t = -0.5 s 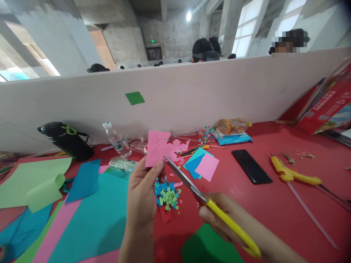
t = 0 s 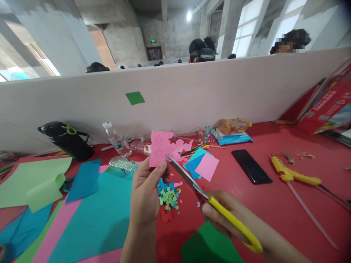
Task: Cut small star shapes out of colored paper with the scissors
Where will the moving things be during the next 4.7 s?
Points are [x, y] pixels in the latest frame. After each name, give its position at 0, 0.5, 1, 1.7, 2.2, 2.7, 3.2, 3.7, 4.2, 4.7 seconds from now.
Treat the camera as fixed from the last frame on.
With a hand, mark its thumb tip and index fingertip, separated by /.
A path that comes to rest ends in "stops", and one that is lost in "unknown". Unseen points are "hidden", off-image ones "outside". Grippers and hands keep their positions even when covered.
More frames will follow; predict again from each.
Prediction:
pink paper with drawn stars: [163, 148] [167, 149] [171, 148] [174, 160] [175, 163] [176, 164] [176, 160] [174, 156] [176, 158] [173, 152]
left hand: [167, 160]/[169, 163] [158, 162]/[159, 170] [163, 160]/[164, 163] [160, 166]/[161, 169] [161, 168]/[161, 170] [162, 168]/[162, 171] [162, 166]/[162, 171] [164, 165]/[162, 172] [164, 167]/[163, 172] [164, 163]/[163, 168]
right hand: [203, 205]/[212, 217] [204, 208]/[216, 224] [197, 210]/[209, 221] [205, 214]/[215, 221] [204, 217]/[219, 221] [204, 216]/[219, 221] [203, 211]/[217, 218] [203, 210]/[216, 220] [202, 210]/[218, 218] [198, 210]/[212, 226]

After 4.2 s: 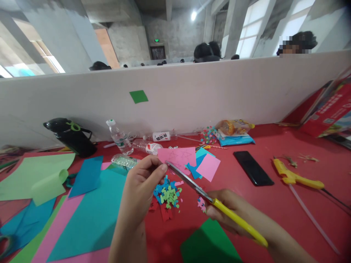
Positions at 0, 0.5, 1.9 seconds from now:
left hand: [166, 164]/[165, 170] [165, 160]/[165, 166] [167, 160]/[169, 160]
right hand: [202, 208]/[217, 217] [199, 208]/[211, 224] [201, 207]/[211, 221]

